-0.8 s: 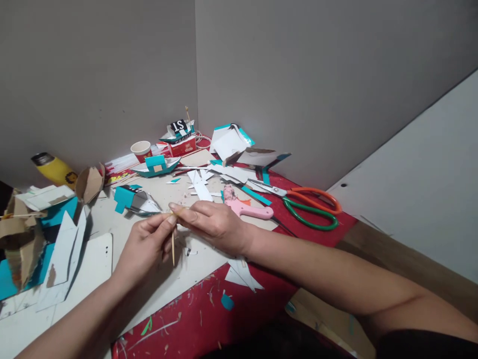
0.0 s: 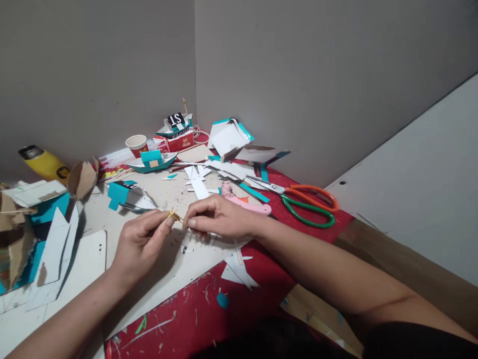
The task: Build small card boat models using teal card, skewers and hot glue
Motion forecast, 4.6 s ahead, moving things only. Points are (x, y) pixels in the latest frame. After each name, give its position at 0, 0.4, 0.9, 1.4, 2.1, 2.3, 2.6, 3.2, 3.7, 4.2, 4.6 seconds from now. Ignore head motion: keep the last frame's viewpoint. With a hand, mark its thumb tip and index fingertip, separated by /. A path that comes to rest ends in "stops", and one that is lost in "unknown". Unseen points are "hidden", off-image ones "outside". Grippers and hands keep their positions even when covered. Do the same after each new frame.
wooden skewers tied with a yellow rubber band: (175, 216) (184, 224) (176, 221) (169, 213) (168, 231) (165, 237) (173, 224) (172, 214) (183, 222) (177, 217) (170, 213)
left hand: (173, 221)/(179, 227) (169, 232)/(182, 222) (168, 231)/(175, 234) (169, 219)/(176, 225) (174, 215)/(176, 227) (177, 214)/(172, 231) (179, 230)/(172, 249) (171, 220)/(176, 230) (168, 232)/(180, 222) (170, 230)/(176, 228) (173, 216)/(178, 206)
right hand: (188, 224)/(187, 231) (184, 215)/(188, 218) (182, 225)/(174, 226) (176, 226)/(177, 227) (180, 222)/(172, 200) (184, 221)/(164, 208) (183, 228)/(174, 228) (179, 225)/(182, 228) (186, 218)/(186, 218) (183, 219)/(175, 218) (187, 227)/(166, 220)

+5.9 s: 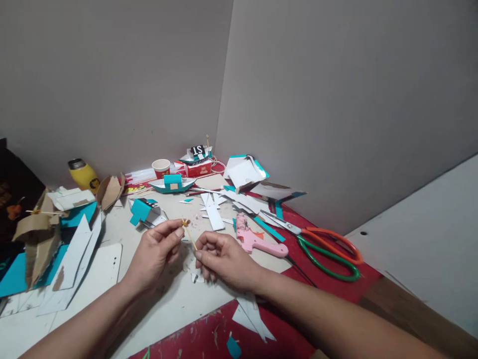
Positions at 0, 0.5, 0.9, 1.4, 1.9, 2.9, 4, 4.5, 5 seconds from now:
wooden skewers tied with a yellow rubber band: (190, 236) (191, 235) (192, 239) (194, 239) (195, 240) (196, 244) (191, 241) stops
left hand: (188, 229)/(187, 225) (191, 235)/(189, 237) (190, 240)/(190, 238) (191, 238)/(190, 237) (191, 235)/(191, 234) (195, 236)/(192, 241) (190, 230)/(197, 230) (192, 233)/(199, 233) (194, 234)/(197, 238)
right hand: (193, 255)/(196, 253) (197, 252)/(189, 234) (201, 251)/(191, 233) (203, 251)/(191, 234) (199, 251)/(197, 257) (195, 250)/(197, 262) (197, 252)/(195, 261) (201, 250)/(201, 261) (201, 250)/(201, 261)

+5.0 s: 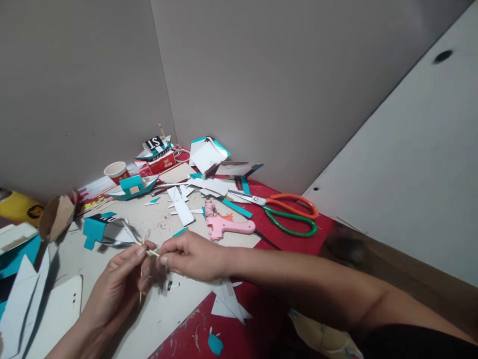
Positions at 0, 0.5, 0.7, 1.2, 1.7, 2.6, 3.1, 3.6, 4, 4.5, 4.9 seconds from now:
wooden skewers tied with a yellow rubber band: (147, 254) (149, 260) (146, 263) (150, 257) (149, 259) (137, 267) (139, 265) (141, 262) (148, 263) (155, 269) (165, 291)
small teal card piece: (179, 232) (179, 232) (179, 232) (179, 232) (179, 232) (179, 232) (179, 232) (179, 232) (179, 232) (187, 232) (184, 250)
left hand: (150, 248)/(156, 250) (149, 248)/(156, 247) (149, 248)/(156, 246) (147, 247)/(157, 239) (151, 248)/(157, 242) (139, 245)/(143, 241) (139, 245)/(143, 242) (145, 245)/(149, 243) (149, 248)/(154, 253) (158, 253)/(162, 260) (166, 263)/(158, 285)
right hand: (162, 262)/(164, 274) (162, 261)/(167, 273) (164, 262)/(165, 267) (166, 256)/(168, 265) (166, 258)/(168, 266) (172, 254)/(167, 247) (237, 235)/(237, 230) (208, 240)/(205, 235) (189, 241)/(189, 246) (182, 236)/(184, 240) (173, 263)/(187, 259)

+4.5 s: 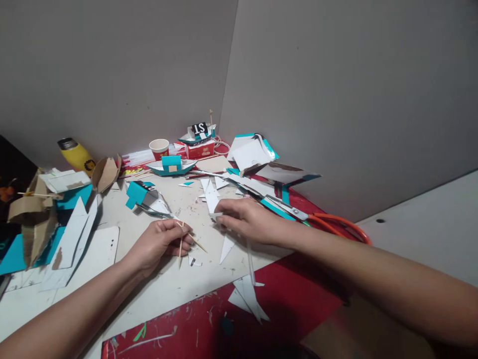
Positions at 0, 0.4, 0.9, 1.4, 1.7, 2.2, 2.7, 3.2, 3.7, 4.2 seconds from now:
wooden skewers tied with a yellow rubber band: (185, 239) (192, 260) (186, 275) (186, 273) (185, 272) (185, 270) (185, 268) (186, 266) (180, 267) (178, 266)
small teal card piece: (218, 217) (216, 232) (207, 249) (207, 254) (204, 252) (200, 240) (195, 234) (193, 228) (190, 228) (186, 223)
scissors with orange and green handles: (307, 217) (307, 217) (307, 217) (307, 217) (307, 217) (307, 217) (307, 217) (310, 214) (320, 224) (299, 243)
left hand: (191, 227)/(192, 234) (197, 237)/(186, 254) (202, 243)/(198, 247) (208, 257)/(204, 264) (202, 252)/(207, 249) (203, 241)/(198, 238) (200, 237)/(193, 231) (201, 236)/(191, 225) (195, 230)/(190, 224) (190, 227)/(181, 224)
right hand: (217, 218)/(217, 223) (211, 239)/(219, 240) (210, 252)/(216, 261) (216, 264)/(227, 283) (219, 258)/(212, 259) (249, 234)/(237, 225) (296, 211)/(289, 210) (315, 220)/(317, 220) (335, 238)/(339, 234) (306, 283)/(289, 244)

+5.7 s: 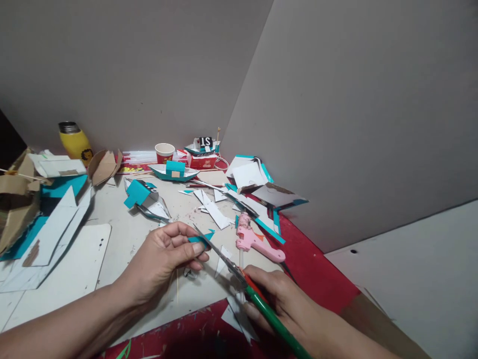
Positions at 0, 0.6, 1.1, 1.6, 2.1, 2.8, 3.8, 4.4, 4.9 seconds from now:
wooden skewers tied with a yellow rubber band: (177, 282) (178, 286) (177, 283) (178, 283) (179, 283) (178, 289) (184, 289) (200, 288) (206, 297)
small teal card piece: (200, 240) (203, 248) (200, 243) (198, 238) (204, 243) (207, 253) (206, 253) (201, 237) (210, 247)
scissors with orange and green handles: (243, 277) (248, 288) (254, 286) (252, 285) (251, 285) (255, 296) (260, 292) (292, 297) (291, 298)
left hand: (206, 243)/(201, 240) (211, 252)/(205, 251) (207, 248)/(203, 246) (205, 242)/(203, 250) (207, 243)/(205, 254) (212, 249)/(205, 258) (211, 249)/(200, 249) (214, 243)/(211, 244) (218, 251)/(221, 269)
right hand: (244, 305)/(256, 308) (249, 320)/(260, 323) (257, 321)/(256, 312) unknown

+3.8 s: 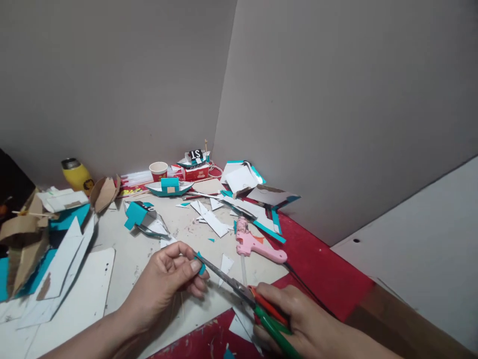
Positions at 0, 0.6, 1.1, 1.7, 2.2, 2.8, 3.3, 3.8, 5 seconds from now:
wooden skewers tied with a yellow rubber band: (181, 303) (196, 300) (199, 308) (200, 313) (202, 313) (205, 314) (198, 305) hidden (192, 290)
small teal card piece: (200, 265) (193, 251) (200, 259) (201, 262) (205, 269) (205, 264) (205, 264) (211, 278) (197, 249)
scissors with orange and green handles: (251, 297) (262, 294) (256, 292) (243, 297) (245, 307) (255, 299) (258, 297) (258, 306) (314, 247)
left hand: (203, 260)/(195, 262) (205, 255)/(205, 256) (208, 262)/(214, 279) (210, 269)/(202, 266) (219, 278)/(209, 275) (216, 273)/(208, 271) (209, 269)/(209, 283) (217, 284)/(217, 291) (198, 251)/(191, 253)
right hand: (253, 326)/(268, 328) (267, 325)/(270, 321) (264, 331)/(260, 304) (250, 332)/(247, 305) (247, 344)/(252, 328) (253, 326)/(261, 326) (265, 335)/(268, 312) (268, 345)/(271, 322) (316, 258)/(326, 258)

